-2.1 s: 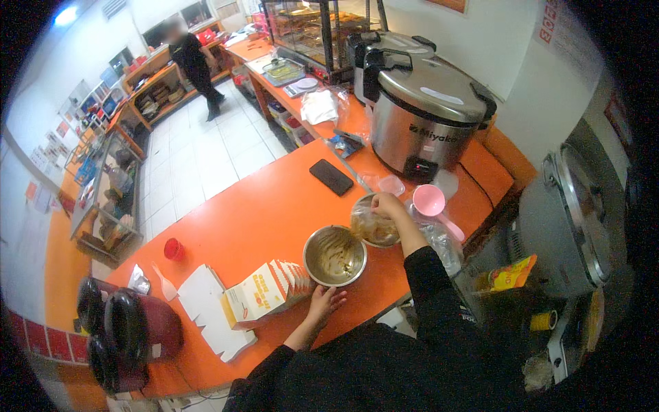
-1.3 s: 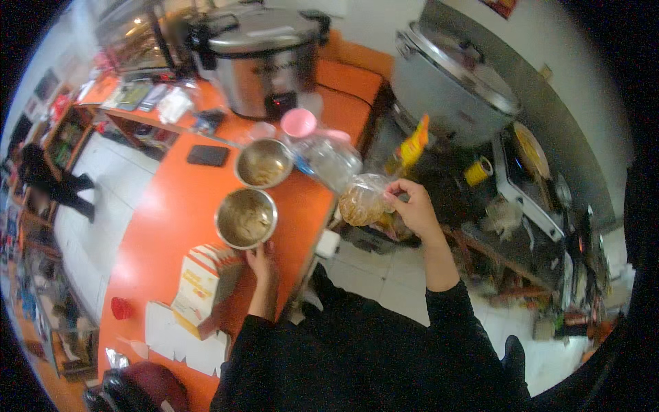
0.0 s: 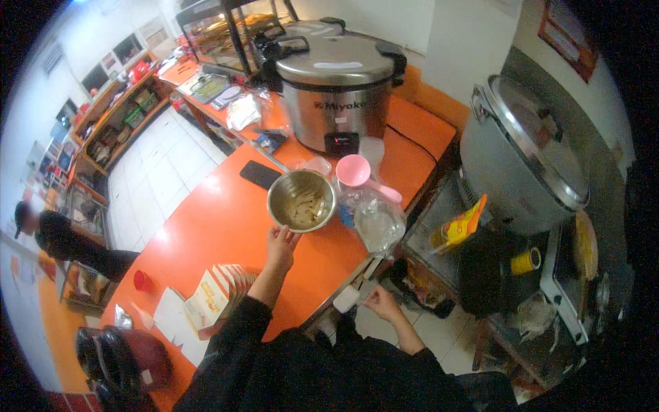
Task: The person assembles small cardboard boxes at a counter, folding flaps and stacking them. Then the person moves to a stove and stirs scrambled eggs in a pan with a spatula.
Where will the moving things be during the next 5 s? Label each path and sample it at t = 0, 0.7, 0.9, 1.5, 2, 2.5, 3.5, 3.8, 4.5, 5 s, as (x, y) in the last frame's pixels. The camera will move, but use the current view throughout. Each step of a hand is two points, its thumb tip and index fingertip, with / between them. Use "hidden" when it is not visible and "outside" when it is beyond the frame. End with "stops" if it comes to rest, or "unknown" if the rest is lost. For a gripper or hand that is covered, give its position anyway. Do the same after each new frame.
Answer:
steel mixing bowl: (302, 201) (299, 188) (293, 188) stops
stack of folded cardboard boxes: (218, 297) (218, 297) (218, 297) (259, 281) (277, 269) (267, 250) (274, 247) stops
pile of flat box blanks: (179, 324) (179, 324) (179, 324) (179, 324) (179, 324) (188, 330) (213, 356) (212, 356) (199, 360) (197, 362)
left hand: (284, 226)/(284, 227) (300, 210)/(300, 214) (283, 252)/(276, 238) (245, 277)/(232, 266) (258, 263)/(246, 249) (233, 351)/(200, 333) (233, 350)/(210, 341) (246, 360)/(213, 346) (212, 378)/(206, 378) (198, 390)/(194, 390)
right hand: (364, 302)/(372, 296) (318, 213)/(313, 211) (319, 229)/(315, 232) (263, 292)/(253, 274) (280, 281)/(273, 262) (281, 247)/(280, 236) (247, 337)/(234, 322) (250, 354)/(234, 337) (203, 347)/(215, 353) (251, 373)/(242, 365)

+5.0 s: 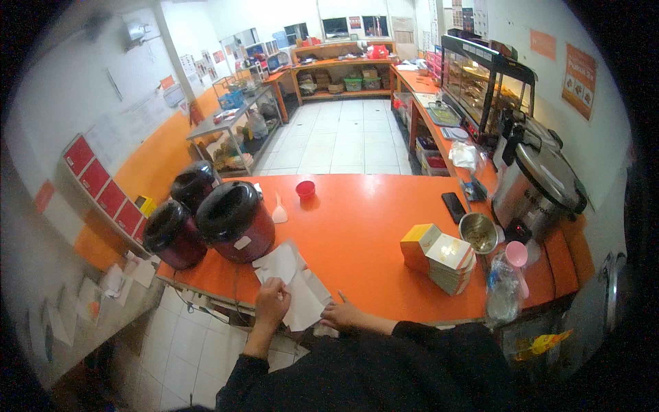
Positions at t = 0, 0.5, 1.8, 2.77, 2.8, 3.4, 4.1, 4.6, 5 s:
small printed cardboard box: (295, 285) (334, 257) (401, 291) (327, 293) (325, 293) (312, 271) (335, 250) (328, 272) (313, 267)
left hand: (283, 292)/(281, 288) (348, 320)/(363, 308) (376, 325)/(383, 322) (343, 305)/(342, 292) (341, 305)/(341, 292) (335, 305)/(336, 286) (348, 275)/(352, 265) (349, 279)/(347, 277) (342, 277)/(345, 268)
right hand: (324, 322)/(322, 311) (356, 292)/(360, 292) (401, 312)/(406, 316) (370, 286)/(372, 285) (369, 286)/(371, 284) (358, 282)/(362, 274) (352, 285)/(365, 273) (359, 278)/(363, 277) (341, 287)/(346, 266)

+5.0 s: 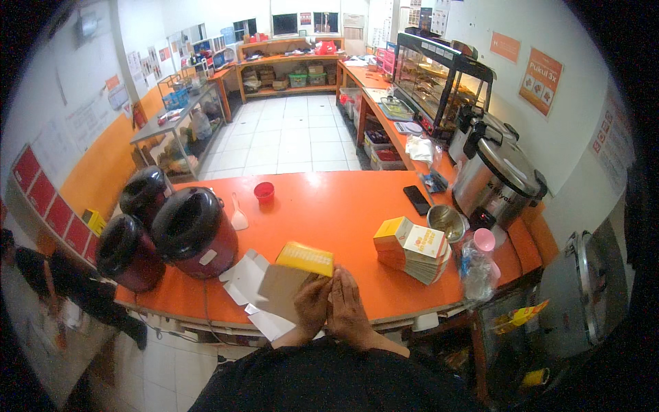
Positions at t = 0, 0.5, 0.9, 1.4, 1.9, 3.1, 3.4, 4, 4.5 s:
small printed cardboard box: (297, 280) (313, 280) (320, 276) (312, 273) (318, 265) (300, 307) (297, 310) (297, 311) (332, 289)
left hand: (330, 286)/(330, 275) (342, 293)/(335, 274) (335, 293)/(334, 283) (330, 287)/(325, 279) (343, 291)/(345, 269) (337, 346)/(337, 334) (337, 347)/(333, 335) (336, 347)/(334, 339) (324, 302)/(325, 293)
right hand: (330, 296)/(335, 274) (349, 284)/(349, 276) (344, 290)/(347, 282) (336, 290)/(339, 286) (343, 295)/(347, 278) (344, 342)/(344, 328) (346, 343)/(343, 330) (340, 350)/(345, 340) (363, 291)/(361, 289)

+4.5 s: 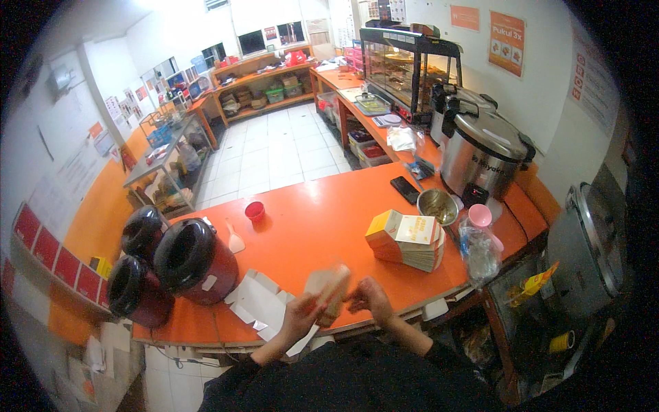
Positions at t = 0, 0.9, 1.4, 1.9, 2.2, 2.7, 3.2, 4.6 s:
pile of flat box blanks: (265, 307) (265, 307) (265, 307) (265, 307) (265, 307) (265, 307) (272, 308) (257, 286)
small printed cardboard box: (327, 294) (298, 283) (304, 257) (328, 287) (343, 306) (335, 282) (350, 287) (349, 265)
left hand: (322, 307)/(321, 299) (324, 295)/(319, 296) (318, 290)/(310, 284) (301, 286)/(305, 276) (321, 291)/(326, 286) (330, 303)/(327, 286) (316, 337)/(292, 305) (318, 350)/(336, 339)
right hand: (357, 290)/(357, 289) (334, 293)/(339, 292) (324, 308)/(322, 294) (345, 276)/(349, 261) (348, 282)/(350, 278) (352, 305)/(349, 293) (351, 300)/(355, 273) (312, 310)/(309, 306)

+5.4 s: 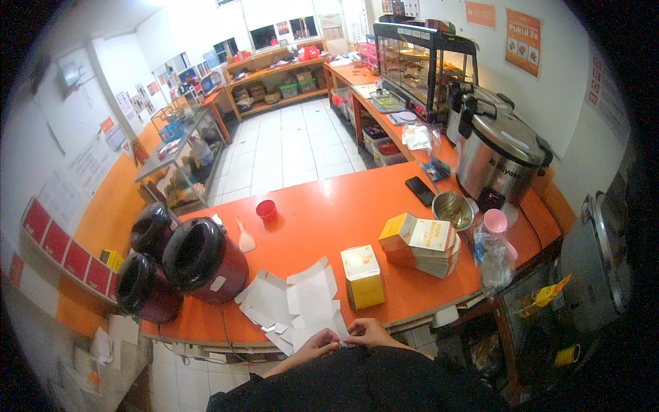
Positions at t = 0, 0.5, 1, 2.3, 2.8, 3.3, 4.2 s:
small printed cardboard box: (314, 304) (307, 296) (303, 298) (291, 317) (317, 286) (324, 287) (300, 297)
left hand: (338, 345)/(337, 339) (340, 348)/(339, 338) (329, 304)/(318, 294) (316, 324)/(306, 305) (344, 324)/(341, 299) (319, 295)/(320, 291) (322, 304)/(319, 302)
right hand: (345, 340)/(348, 331) (341, 342)/(347, 340) (332, 321)/(334, 314) (338, 311)/(339, 299) (353, 292)/(357, 271) (332, 309)/(336, 299) (333, 308)/(334, 297)

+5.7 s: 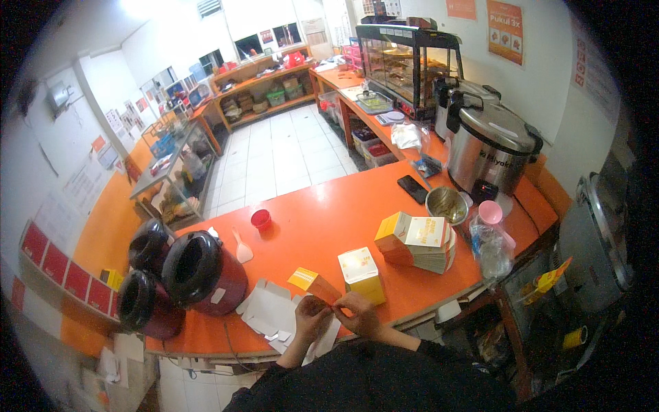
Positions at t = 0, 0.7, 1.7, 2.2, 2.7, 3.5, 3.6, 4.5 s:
small printed cardboard box: (315, 293) (310, 286) (310, 319) (300, 325) (297, 328) (307, 297) (308, 297) (296, 303)
left hand: (330, 309)/(322, 302) (325, 306)/(323, 288) (345, 349)/(344, 346) (346, 353)/(342, 348) (343, 352)/(337, 347) (312, 313)/(309, 310) (313, 313)/(309, 310) (313, 318)/(306, 315)
right hand: (336, 308)/(339, 305) (330, 321)/(334, 294) (352, 345)/(350, 335) (349, 350)/(345, 338) (349, 354)/(349, 347) (328, 325)/(331, 312) (330, 323)/(333, 313) (326, 325)/(319, 316)

